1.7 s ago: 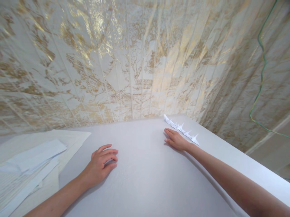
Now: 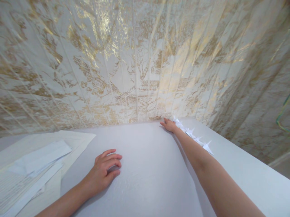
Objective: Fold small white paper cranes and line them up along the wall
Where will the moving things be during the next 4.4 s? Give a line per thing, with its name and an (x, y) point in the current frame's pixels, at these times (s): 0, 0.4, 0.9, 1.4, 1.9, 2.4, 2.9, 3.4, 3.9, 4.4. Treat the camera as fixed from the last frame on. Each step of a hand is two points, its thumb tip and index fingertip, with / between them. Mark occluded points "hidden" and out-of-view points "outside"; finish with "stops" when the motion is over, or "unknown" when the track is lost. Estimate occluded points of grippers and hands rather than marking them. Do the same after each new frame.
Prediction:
white paper crane: (190, 133) (190, 133) (190, 133) (190, 133) (190, 133) (190, 133) (190, 133) (189, 133) (195, 138) (194, 138)
left hand: (117, 169)/(119, 169) (117, 169)/(118, 168) (134, 167)/(136, 169) stops
right hand: (160, 122)/(163, 119) (161, 129)/(160, 123) (190, 122)/(191, 122) (187, 123)/(188, 121) (188, 122)/(186, 123) (189, 123)/(187, 125) (191, 122)/(190, 123) (190, 129)/(191, 127) (196, 134)/(195, 134) (185, 126)/(185, 124)

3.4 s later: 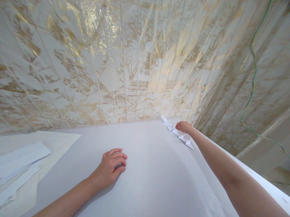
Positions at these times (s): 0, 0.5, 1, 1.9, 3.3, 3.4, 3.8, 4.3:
white paper crane: (175, 131) (180, 136) (180, 136) (180, 136) (181, 137) (182, 137) (179, 133) (179, 133)
right hand: (176, 128)/(177, 126) (181, 133)/(180, 133) (172, 125)/(173, 123) (175, 123)/(172, 123) (186, 133)/(183, 134) (188, 133)/(185, 135) (184, 128)/(180, 130) (182, 127)/(179, 130)

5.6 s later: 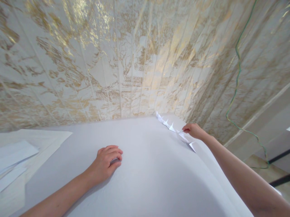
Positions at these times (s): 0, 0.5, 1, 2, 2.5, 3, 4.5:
white paper crane: (192, 146) (192, 146) (192, 146) (189, 141) (190, 140) (190, 141) (185, 145)
left hand: (119, 161)/(120, 162) (119, 161)/(120, 162) (119, 160)/(120, 162) (120, 160)/(120, 162) (119, 160)/(120, 162) (119, 161)/(120, 162) (29, 159)/(20, 146)
right hand: (186, 131)/(182, 132) (182, 129)/(178, 133) (192, 131)/(187, 131) (190, 137)/(187, 138) (190, 135)/(187, 137) (191, 136)/(187, 134) (119, 157)/(116, 161)

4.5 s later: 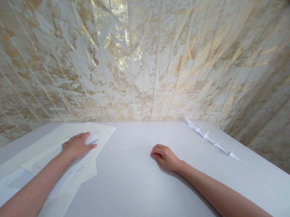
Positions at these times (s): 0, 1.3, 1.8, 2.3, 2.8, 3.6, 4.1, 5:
small white paper square: (91, 139) (79, 132) (145, 154) (148, 154) (146, 150) (147, 184) (148, 181) (146, 182)
left hand: (95, 142)/(90, 132) (84, 127)/(84, 128) (144, 145)/(142, 149) (142, 148)/(138, 154) (141, 148)/(137, 152) (138, 203)/(143, 205) (137, 187)/(141, 179) outside/(153, 194)
right hand: (154, 154)/(151, 158) (154, 155)/(151, 158) (153, 158)/(151, 154) (155, 147)/(158, 154) (158, 161)/(150, 156) (160, 195)/(158, 200) (160, 182)/(156, 170) (157, 179)/(155, 180)

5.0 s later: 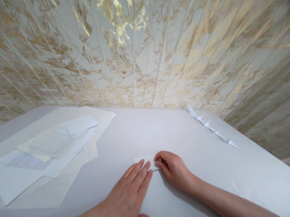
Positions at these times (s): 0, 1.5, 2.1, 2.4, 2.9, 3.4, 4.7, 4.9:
left hand: outside/(153, 175) outside/(151, 170) outside/(151, 168) (154, 216)/(150, 167) (158, 216)/(152, 168) outside/(153, 170) (137, 174)/(139, 157) (138, 173)/(141, 159)
right hand: (158, 162)/(155, 163) (157, 160)/(153, 159) (158, 156)/(156, 154) (158, 186)/(152, 168) (166, 194)/(161, 171) (157, 196)/(153, 167) (159, 182)/(155, 165) (160, 176)/(154, 160)

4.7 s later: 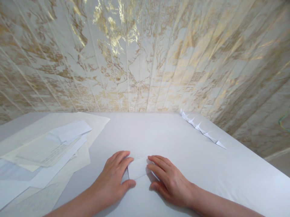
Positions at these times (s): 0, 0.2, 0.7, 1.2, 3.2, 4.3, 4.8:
small white paper square: (138, 168) (138, 168) (139, 181) (146, 173) hidden (146, 175) (146, 174)
small folded white paper piece: (182, 112) (182, 112) (182, 112) (182, 112) (181, 107) (196, 153) (195, 152)
left hand: (131, 179)/(133, 161) (131, 178)/(135, 163) (129, 183)/(139, 181) (132, 179)/(137, 182) unknown
right hand: (151, 186)/(148, 169) (153, 179)/(146, 163) (149, 181)/(142, 181) (156, 159)/(152, 150) (175, 112)/(177, 109) (201, 161)/(196, 151) (199, 157)/(193, 154)

